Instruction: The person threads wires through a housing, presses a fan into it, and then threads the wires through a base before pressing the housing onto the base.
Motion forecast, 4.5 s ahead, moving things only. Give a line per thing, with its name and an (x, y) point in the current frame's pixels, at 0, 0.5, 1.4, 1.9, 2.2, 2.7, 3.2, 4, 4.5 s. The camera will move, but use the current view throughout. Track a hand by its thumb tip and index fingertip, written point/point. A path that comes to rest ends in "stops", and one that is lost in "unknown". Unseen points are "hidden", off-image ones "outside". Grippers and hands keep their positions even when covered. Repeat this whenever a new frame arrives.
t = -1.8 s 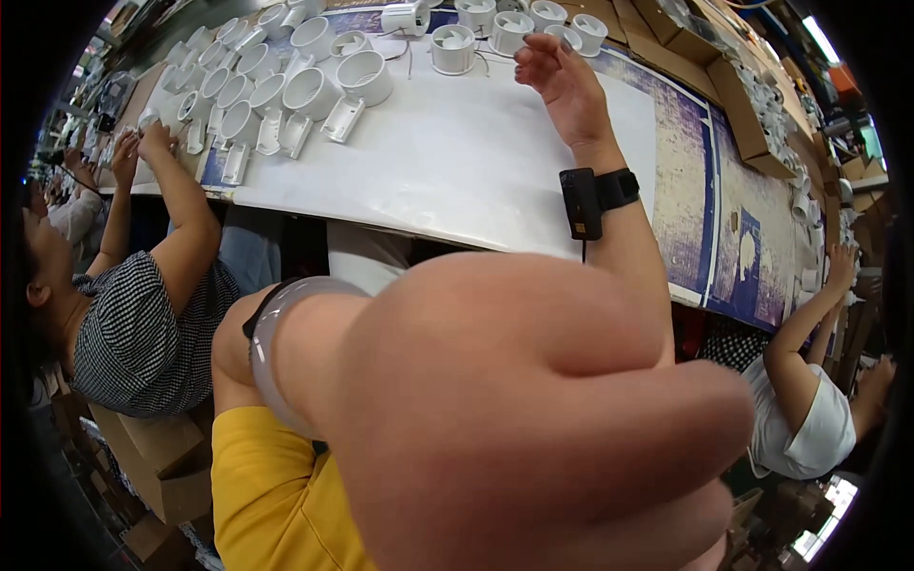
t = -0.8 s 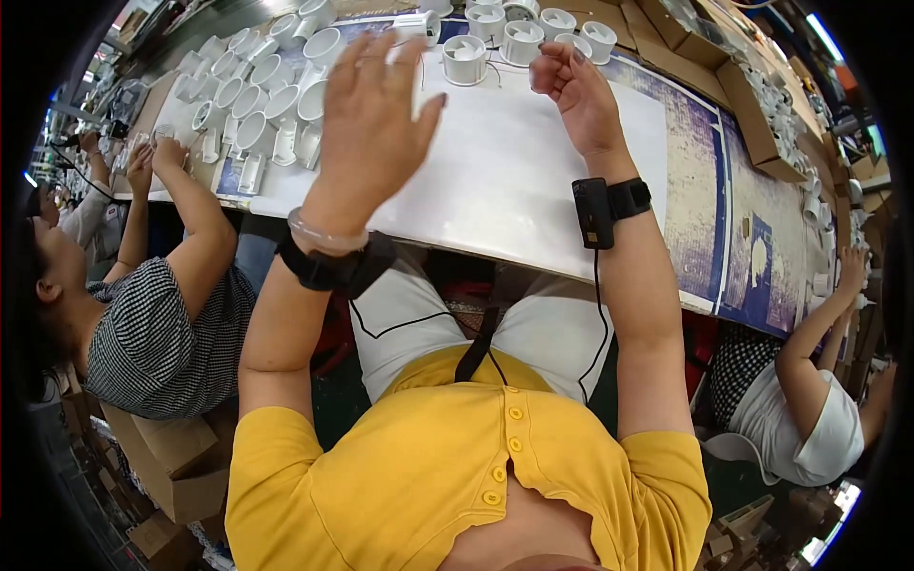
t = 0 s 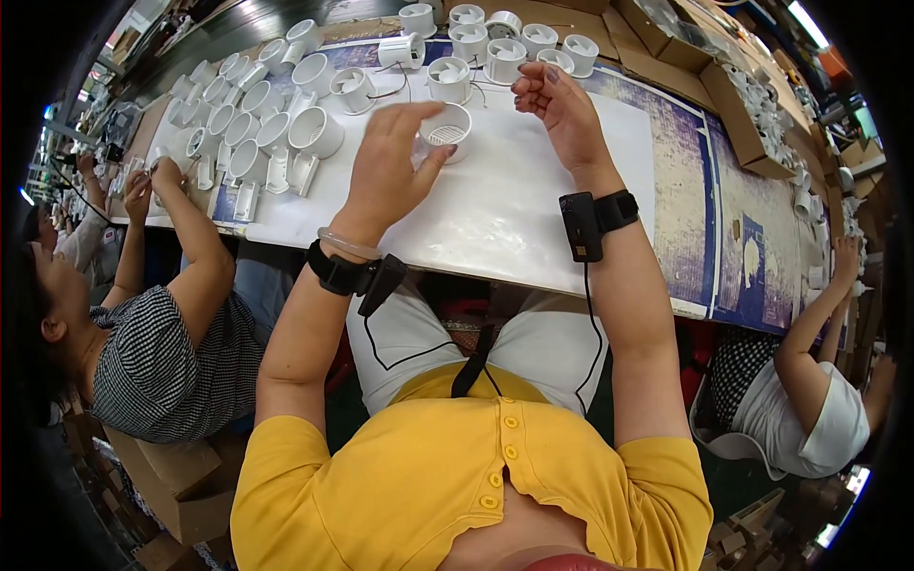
white fan housing with handle: (443, 133) (459, 154) (416, 123) (482, 152) (502, 248) (489, 330) (345, 220) (441, 268) (483, 93)
left hand: (444, 148)/(433, 119) (413, 172)/(400, 133) (393, 156)/(373, 125) (426, 170)/(412, 128) (423, 259)/(420, 207) (423, 318)/(426, 268) (334, 238)/(312, 203) (395, 266)/(387, 222) (433, 114)/(453, 78)
right hand: (550, 73)/(519, 70) (547, 71)/(515, 70) (533, 75)/(509, 70) (520, 77)/(501, 71) (515, 80)/(498, 73) (519, 74)/(503, 73) (525, 81)/(508, 74) (521, 83)/(506, 77) (542, 81)/(540, 70)

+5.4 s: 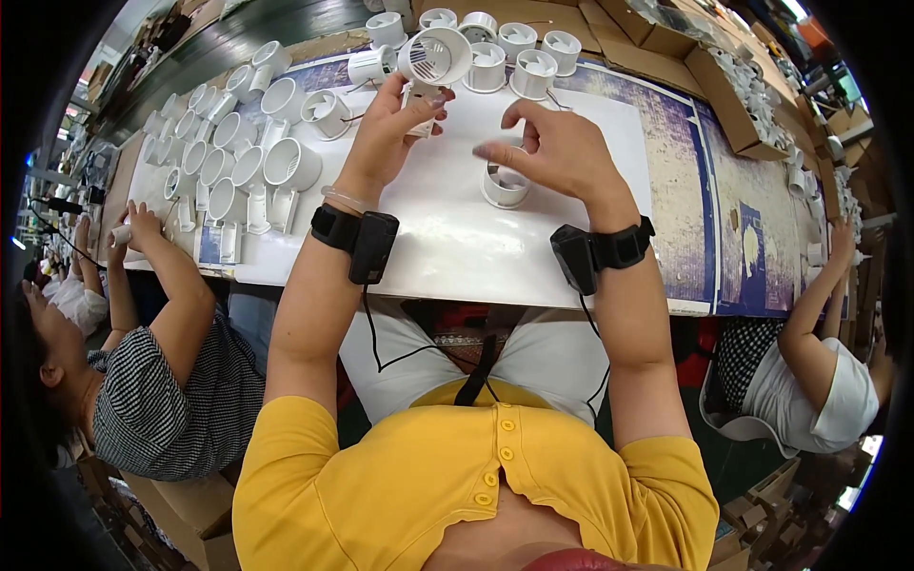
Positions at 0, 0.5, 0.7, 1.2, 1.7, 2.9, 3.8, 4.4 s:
white fan housing with handle: (433, 66) (424, 69) (421, 69) (413, 72) (432, 77) (430, 78) (446, 71) (457, 90)
white fan unit with wires: (506, 177) (513, 144) (517, 133) (564, 79) (555, 88) (552, 89) (504, 104) (486, 144)
left hand: (433, 98)/(431, 75) (437, 95)/(428, 65) (435, 94)/(427, 64) (418, 94)/(421, 63) (426, 120)/(421, 63) (430, 122)/(419, 59) (441, 95)/(428, 59) (449, 111)/(435, 80)
right hand: (493, 143)/(516, 131) (499, 167)/(506, 117) (500, 152)/(519, 103) (526, 92)/(558, 65) (517, 98)/(568, 49) (511, 96)/(571, 53) (471, 122)/(514, 63) (512, 125)/(502, 94)

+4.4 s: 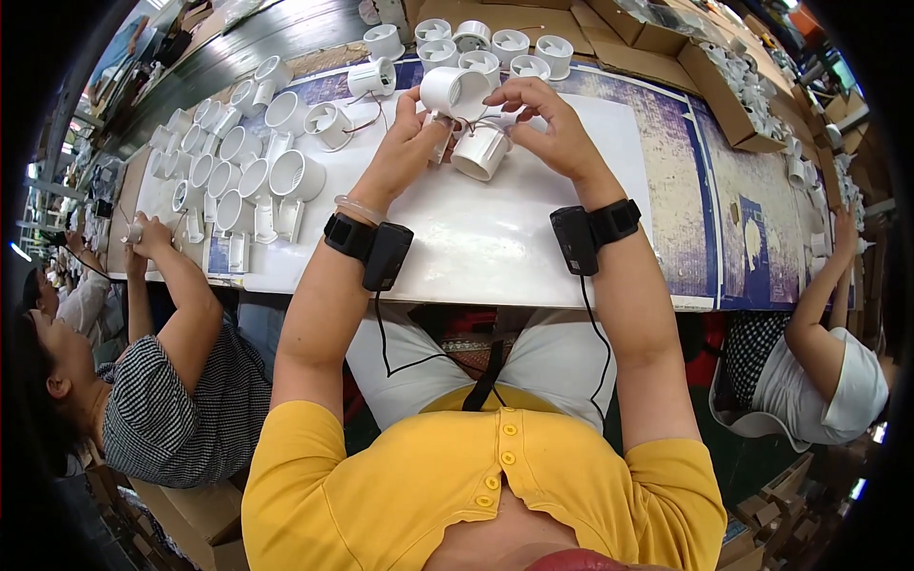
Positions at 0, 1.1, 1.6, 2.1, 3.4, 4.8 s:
white fan housing with handle: (451, 98) (460, 106) stops
white fan unit with wires: (481, 150) (500, 162) (496, 169) stops
left hand: (444, 119)/(429, 90) (459, 130)/(448, 100) (456, 131)/(453, 102) (452, 135)/(455, 98) (456, 130)/(465, 117) (456, 137)/(464, 113)
right hand: (506, 130)/(494, 100) (487, 114)/(483, 98) (484, 129)/(478, 115) (483, 127)/(481, 117) (482, 134)/(476, 121) (480, 140)/(473, 125)

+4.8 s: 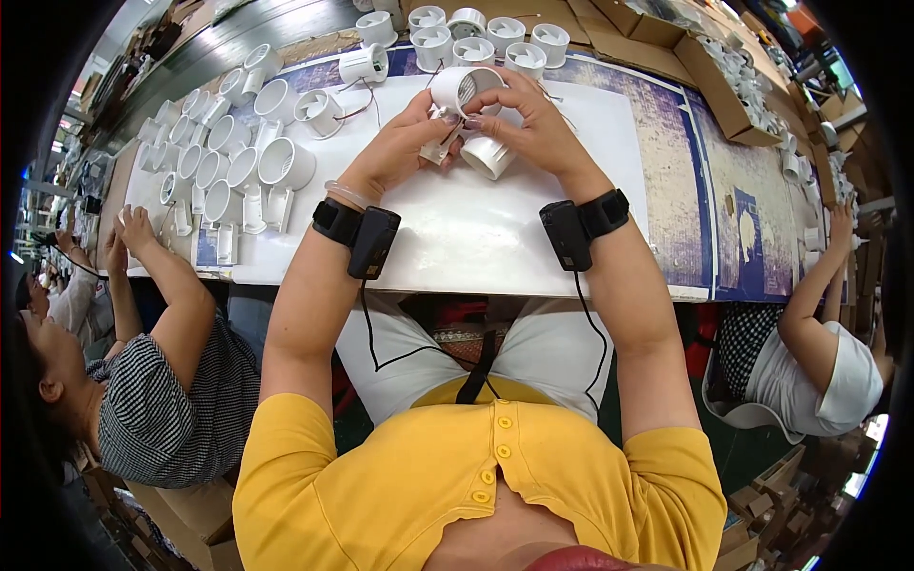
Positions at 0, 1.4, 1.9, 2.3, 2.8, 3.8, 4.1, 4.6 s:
white fan housing with handle: (461, 94) (445, 79) (458, 98) (474, 120) (472, 121) (479, 118) (482, 120) (476, 129)
white fan unit with wires: (488, 154) (484, 130) (513, 93) (512, 82) (504, 87) (496, 78) (491, 80) (477, 95)
left hand: (452, 123)/(460, 99) (438, 104)/(442, 80) (455, 114)/(461, 104) (468, 126)/(477, 139) (459, 117)/(450, 103) (458, 123)/(454, 113) (460, 131)/(462, 124) (454, 154)/(457, 145)
right hand: (476, 126)/(469, 111) (476, 117)/(482, 97) (488, 111)/(504, 58) (489, 109)/(507, 65) (483, 109)/(504, 81) (479, 91)/(502, 68) (479, 93)/(499, 61) (472, 113)/(471, 71)

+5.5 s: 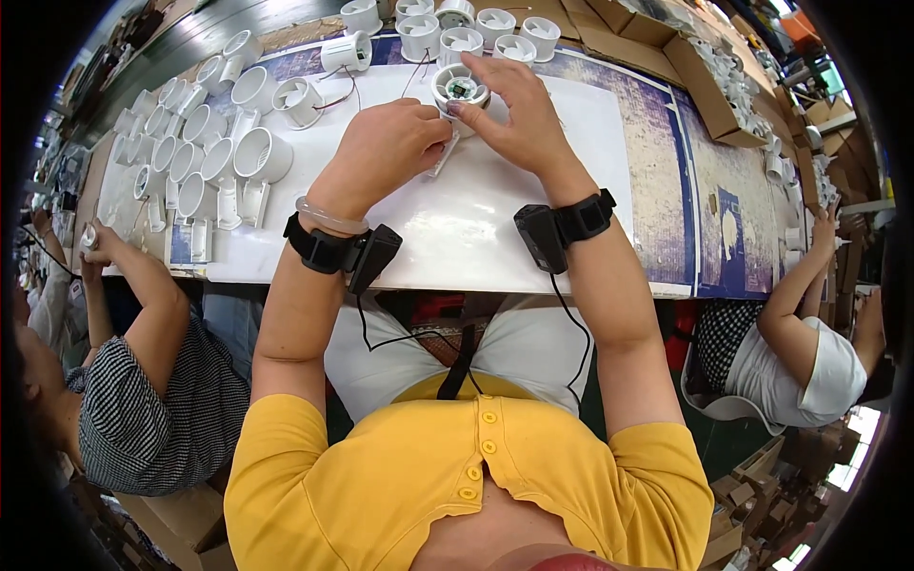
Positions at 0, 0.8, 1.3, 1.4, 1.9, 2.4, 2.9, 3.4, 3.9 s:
white fan housing with handle: (456, 126) (449, 137) (475, 107) (477, 113) (472, 127) (467, 127) (445, 109) (440, 106) (450, 113)
white fan unit with wires: (460, 93) (453, 100) hidden hidden hidden hidden (426, 72) (434, 75) (437, 78)
left hand: (438, 147)/(436, 141) (440, 148)/(441, 147) (460, 66)/(481, 72) (457, 70)/(482, 73) (453, 79)/(487, 89) (458, 79)/(486, 92) (442, 73)/(435, 61) (463, 90)/(428, 59) (459, 81)/(442, 67)
right hand: (457, 110)/(463, 59) (459, 127)/(448, 75) (488, 83)/(463, 61) (504, 68)/(471, 53) (484, 80)/(445, 78) (479, 84)/(444, 78) (475, 104)/(467, 86) (464, 117)/(471, 98) (474, 105)/(481, 92)

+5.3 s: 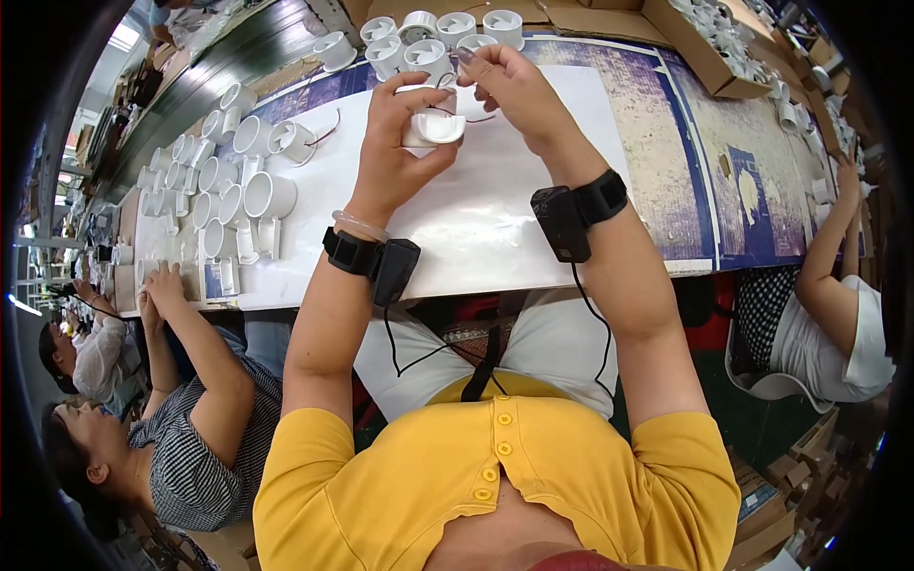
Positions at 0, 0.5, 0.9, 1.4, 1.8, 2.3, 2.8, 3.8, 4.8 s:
white fan housing with handle: (431, 123) (443, 127) (441, 141) (422, 133) (443, 136) (436, 134) (447, 136) (444, 134) (447, 117)
left hand: (456, 143)/(445, 95) (455, 153)/(453, 96) (461, 164)/(443, 100) (463, 155)/(426, 89) (477, 164)/(448, 92) (475, 162)/(448, 90) (483, 160)/(445, 89) (484, 150)/(413, 64) (410, 104)/(419, 81)
right hand: (457, 67)/(457, 68) (461, 87)/(488, 113) (471, 74)/(477, 102) (497, 47)/(469, 49) (445, 105)/(422, 96) (448, 113)/(423, 105) (446, 95)/(420, 101) (444, 83)/(423, 92) (466, 69)/(440, 76)

